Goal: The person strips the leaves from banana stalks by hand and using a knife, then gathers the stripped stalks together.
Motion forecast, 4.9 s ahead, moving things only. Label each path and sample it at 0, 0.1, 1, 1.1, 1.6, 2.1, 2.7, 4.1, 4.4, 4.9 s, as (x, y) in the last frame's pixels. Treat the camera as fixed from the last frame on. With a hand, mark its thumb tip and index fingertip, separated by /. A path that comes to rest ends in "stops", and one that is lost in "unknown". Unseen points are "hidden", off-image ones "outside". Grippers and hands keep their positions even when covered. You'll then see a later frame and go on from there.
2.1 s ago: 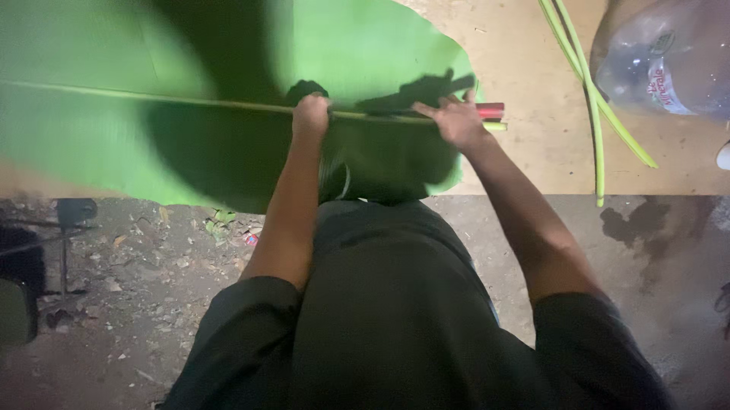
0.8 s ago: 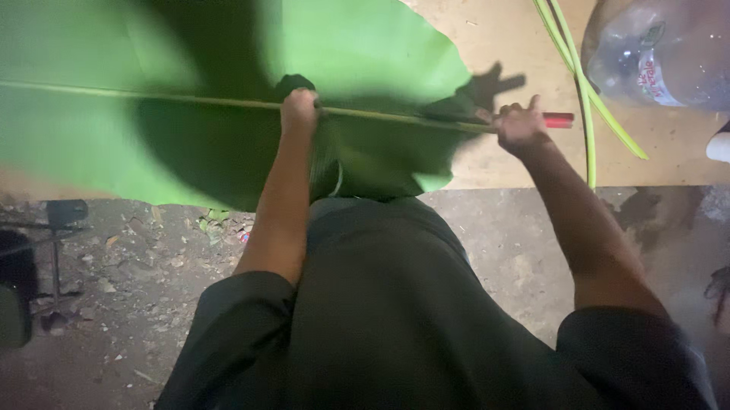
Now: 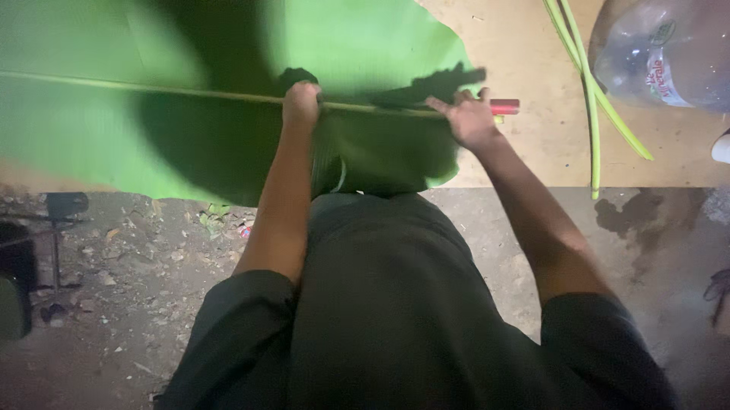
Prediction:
red-handled knife: (449, 107) (436, 107) (441, 108) (464, 108) (545, 119) (475, 105) (425, 95) (527, 113) (477, 100) (414, 100)
right hand: (457, 118)/(431, 99) (441, 114)/(416, 95) (451, 118)/(422, 94) (467, 122)/(447, 100) (547, 126)/(526, 110) (483, 114)/(458, 98) (431, 101)/(406, 85) (530, 119)/(511, 106) (482, 106)/(457, 93) (417, 100)/(395, 88)

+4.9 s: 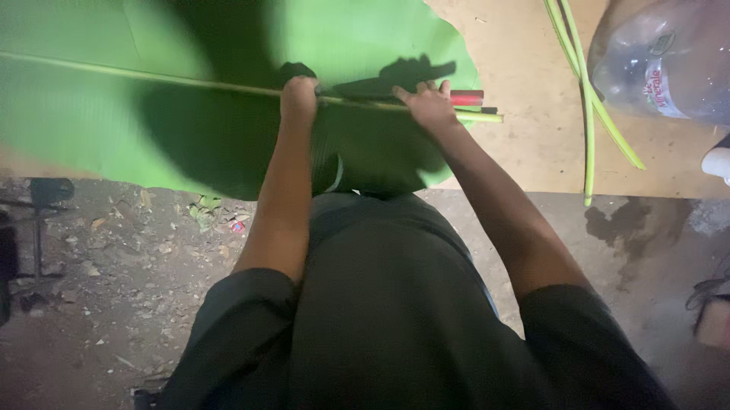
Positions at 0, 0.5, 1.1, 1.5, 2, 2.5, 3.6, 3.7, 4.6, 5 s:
red-handled knife: (413, 99) (415, 103) (550, 117) (540, 113) (442, 96) (413, 96) (527, 107) (502, 105) (410, 98) (438, 109)
right hand: (417, 100)/(395, 86) (423, 120)/(399, 94) (549, 123)/(531, 112) (542, 120)/(525, 109) (449, 107)/(427, 88) (418, 103)/(396, 84) (528, 117)/(511, 100) (506, 116)/(485, 92) (412, 103)/(394, 88) (450, 117)/(425, 92)

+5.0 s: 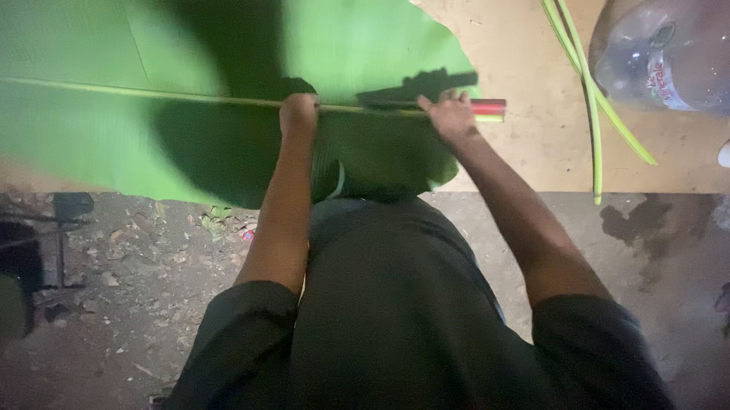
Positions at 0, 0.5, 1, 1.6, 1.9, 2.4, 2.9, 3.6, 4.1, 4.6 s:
red-handled knife: (436, 106) (548, 109) (485, 97) (415, 91) (407, 92) (494, 107) (548, 112) (421, 94) (448, 100) (551, 119)
right hand: (447, 114)/(422, 89) (545, 114)/(535, 108) (489, 112)/(473, 92) (419, 98)/(401, 83) (406, 105)/(379, 82) (490, 117)/(465, 96) (546, 119)/(528, 105) (425, 102)/(401, 84) (455, 108)/(427, 87) (550, 121)/(540, 113)

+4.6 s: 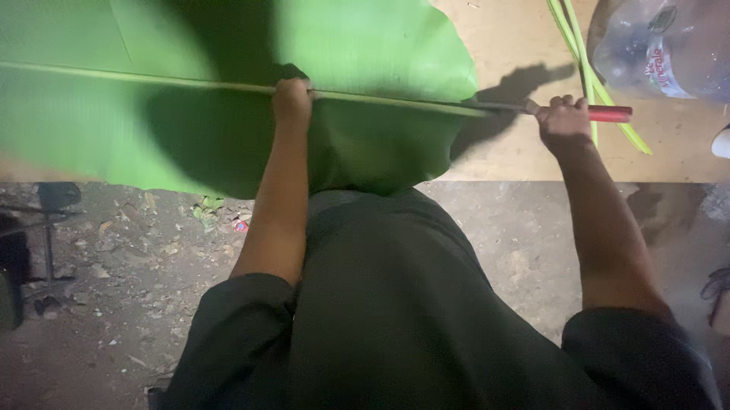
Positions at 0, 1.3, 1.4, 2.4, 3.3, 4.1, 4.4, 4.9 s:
large green banana leaf: (232, 87) (245, 85) (252, 86) (245, 87) (247, 87) stops
red-handled knife: (546, 110) (439, 95) (442, 97) (382, 92) (385, 93) (489, 112) (468, 103) (414, 98)
left hand: (310, 92)/(306, 95) (313, 95)/(320, 83) (321, 94)/(327, 83) (303, 88)/(304, 90) (290, 90)/(294, 86) (302, 96)/(298, 93) (297, 95)/(296, 93) (294, 87)/(293, 87)
right hand: (546, 113)/(536, 105) (444, 106)/(421, 88) (447, 103)/(422, 87) (392, 98)/(370, 81) (392, 105)/(357, 82) (492, 120)/(472, 103) (472, 109)/(455, 95) (423, 108)/(395, 89)

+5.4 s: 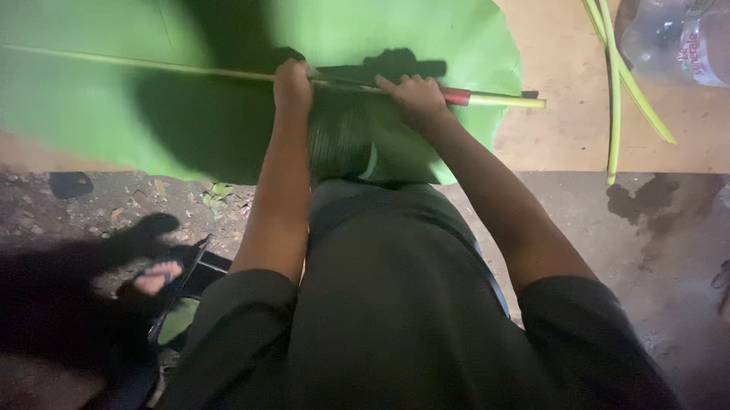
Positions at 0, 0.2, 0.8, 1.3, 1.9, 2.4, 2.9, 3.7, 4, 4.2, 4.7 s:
red-handled knife: (395, 88) (413, 85) (558, 107) (507, 97) (423, 93) (526, 106) (596, 117) (421, 89) (417, 90) (438, 87) (571, 103)
left hand: (303, 74)/(304, 75) (304, 77)/(303, 77) (306, 81)/(306, 78) (323, 91)/(323, 88) (323, 86)/(322, 87) (333, 92)/(322, 90) (332, 89)/(321, 92) (323, 86)/(319, 90) (319, 84)/(319, 90) (322, 85)/(321, 88) (332, 89)/(323, 90)
right hand: (404, 98)/(380, 76) (418, 99)/(396, 74) (557, 112)/(542, 99) (512, 107)/(493, 94) (430, 101)/(402, 76) (526, 111)/(512, 96) (594, 124)/(574, 110) (424, 94)/(404, 76) (425, 98)/(403, 80) (438, 90)/(420, 76) (568, 105)/(557, 101)

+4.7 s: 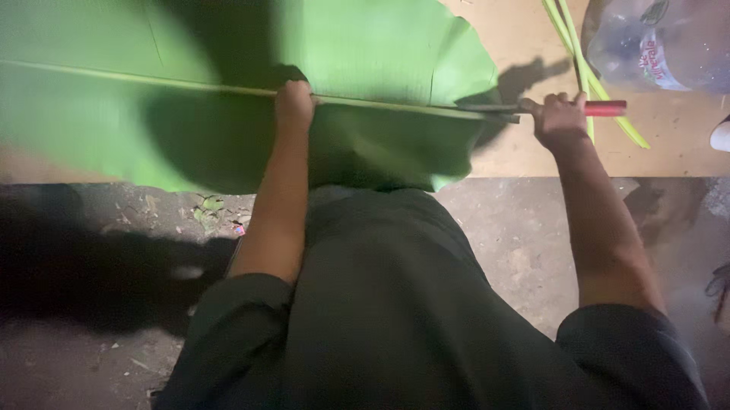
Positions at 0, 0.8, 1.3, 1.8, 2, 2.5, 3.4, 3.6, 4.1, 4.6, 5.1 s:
red-handled knife: (543, 109) (426, 89) (387, 97) (489, 107) (538, 116) (508, 106) (406, 89) (399, 87) (379, 86) (408, 91) (493, 111)
left hand: (316, 101)/(307, 101) (303, 96)/(305, 101) (302, 92)/(308, 93) (300, 92)/(302, 97) (301, 93)/(303, 97) (306, 98)/(305, 99) (301, 101)/(301, 88) (303, 100)/(299, 93) (294, 83)/(294, 86) (293, 96)/(294, 94) (299, 98)/(295, 97)
right hand: (541, 111)/(530, 108) (432, 96)/(410, 84) (396, 105)/(369, 85) (489, 126)/(470, 100) (536, 120)/(519, 110) (510, 114)/(496, 101) (415, 102)/(387, 81) (407, 101)/(380, 80) (388, 95)/(360, 77) (417, 103)/(391, 83) (493, 114)/(478, 101)

